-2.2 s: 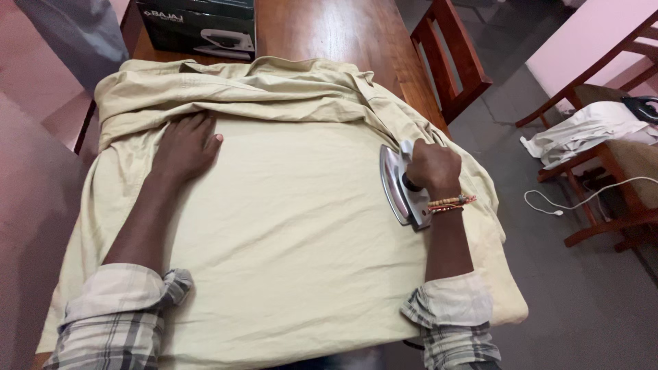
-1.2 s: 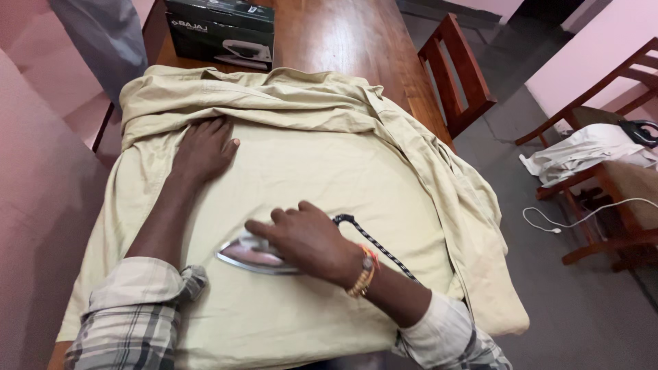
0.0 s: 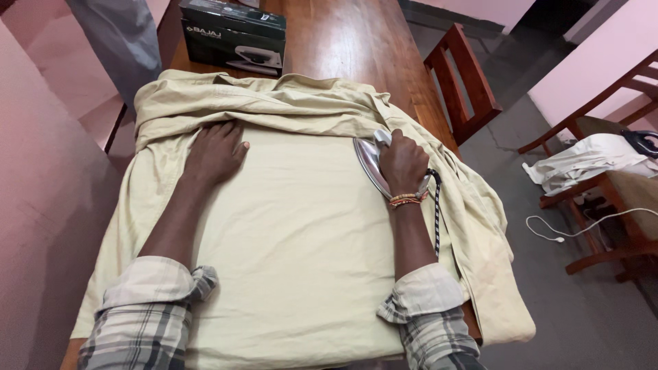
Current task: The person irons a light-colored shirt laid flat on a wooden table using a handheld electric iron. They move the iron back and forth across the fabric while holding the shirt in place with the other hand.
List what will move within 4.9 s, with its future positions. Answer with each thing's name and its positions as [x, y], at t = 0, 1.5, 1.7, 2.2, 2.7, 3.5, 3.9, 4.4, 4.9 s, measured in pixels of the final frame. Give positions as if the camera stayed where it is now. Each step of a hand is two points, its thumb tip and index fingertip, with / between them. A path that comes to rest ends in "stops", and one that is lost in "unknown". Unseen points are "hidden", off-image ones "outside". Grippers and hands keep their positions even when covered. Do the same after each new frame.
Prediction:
silver and white electric iron: [382, 166] [283, 197] [297, 186] [347, 176] [392, 167] [258, 260] [246, 245] [274, 210] [301, 186]
left hand: [247, 145]/[240, 123] [246, 147]/[233, 141] [247, 148]/[234, 138] [235, 156]/[234, 145] [230, 150]/[231, 139] [221, 137]/[222, 136] [223, 137]/[222, 139] stops
right hand: [384, 145]/[395, 144] [269, 178]/[288, 170] [288, 163]/[305, 159] [339, 160]/[356, 156] [390, 156]/[408, 156] [271, 252]/[272, 235] [252, 240]/[256, 223] [270, 203]/[270, 184] [300, 179]/[301, 169]

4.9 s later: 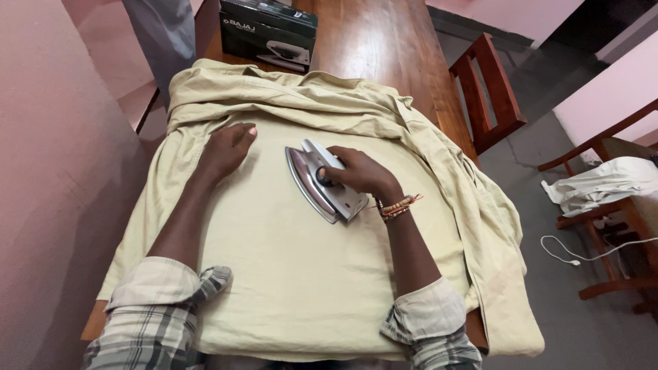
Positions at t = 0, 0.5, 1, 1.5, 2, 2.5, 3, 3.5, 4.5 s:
silver and white electric iron: [323, 181] [356, 172] [415, 175] [364, 187] [285, 252] [277, 222] [290, 230] [324, 216] [369, 197]
left hand: [255, 131]/[252, 125] [264, 150]/[257, 132] stops
right hand: [324, 173]/[324, 164] [357, 162]/[359, 153] [416, 163]/[421, 162] [374, 182]/[373, 163] [299, 245]/[289, 231] [291, 214]/[284, 194] [295, 217]/[313, 216] [334, 199]/[352, 206] [380, 174]/[395, 187]

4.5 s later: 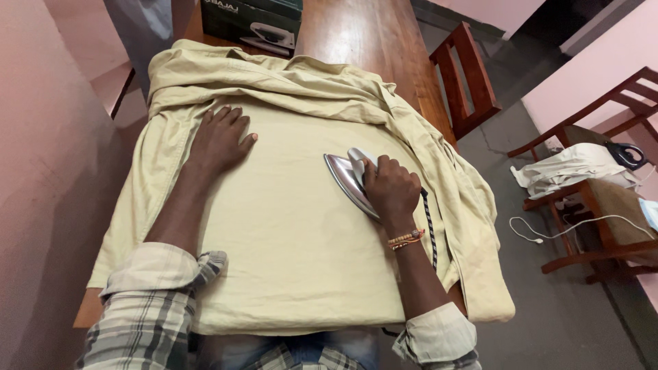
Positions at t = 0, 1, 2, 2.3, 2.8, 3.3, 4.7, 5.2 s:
silver and white electric iron: [356, 182] [392, 192] outside [299, 167] [240, 232] [235, 220] [267, 167] [287, 160]
left hand: [254, 136]/[246, 117] [256, 137]/[254, 127] [251, 129]/[252, 122] [233, 116]/[241, 105] [226, 113]/[240, 105] [222, 112]/[239, 105] [229, 127]/[236, 119] [224, 131]/[238, 118]
right hand: [366, 159]/[381, 172] [399, 169]/[394, 181] outside [309, 163]/[311, 161] [247, 227]/[241, 213] [242, 212]/[231, 192] [279, 147]/[291, 149] [299, 142]/[309, 143]

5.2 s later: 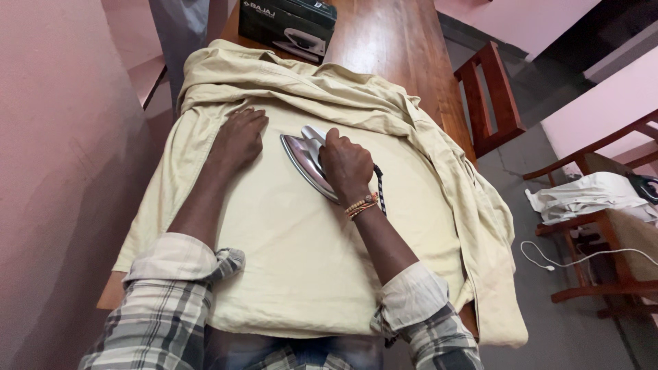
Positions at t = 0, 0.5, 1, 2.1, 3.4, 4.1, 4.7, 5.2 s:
silver and white electric iron: [313, 162] [337, 157] [365, 158] [409, 163] [313, 199] [356, 164] [409, 159] [344, 192]
right hand: [325, 145]/[335, 147] [352, 141]/[359, 143] [379, 142]/[388, 144] [413, 149]/[427, 146] [331, 190]/[333, 181] [370, 155]/[379, 149] [425, 150]/[431, 147] [357, 187]/[363, 182]

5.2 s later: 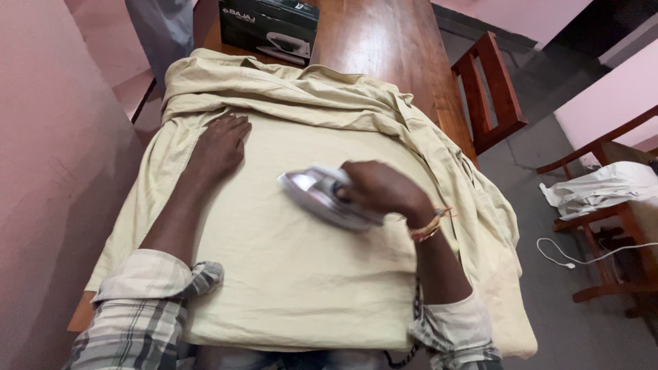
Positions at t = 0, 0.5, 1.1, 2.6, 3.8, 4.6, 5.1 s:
silver and white electric iron: [329, 197] [265, 249] [299, 193] [306, 244] [288, 198] [368, 160] [400, 160]
right hand: [341, 192]/[348, 186] [281, 244]/[289, 230] [312, 180]/[321, 172] [328, 246]/[323, 230] [306, 186]/[311, 178] [386, 148]/[391, 142] [416, 146]/[425, 144]

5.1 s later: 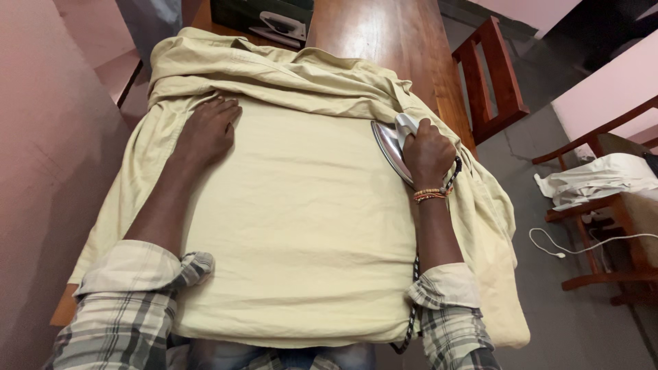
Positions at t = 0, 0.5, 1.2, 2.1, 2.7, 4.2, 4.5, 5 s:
silver and white electric iron: [398, 149] [393, 152] [266, 250] [321, 165] [367, 149] [339, 163] [375, 160] [312, 202]
right hand: [414, 135]/[424, 133] [403, 138]/[414, 135] [278, 247]/[281, 229] [328, 148]/[341, 142] [374, 133]/[389, 133] [348, 146]/[363, 146] [383, 144]/[399, 145] [322, 189]/[333, 179]

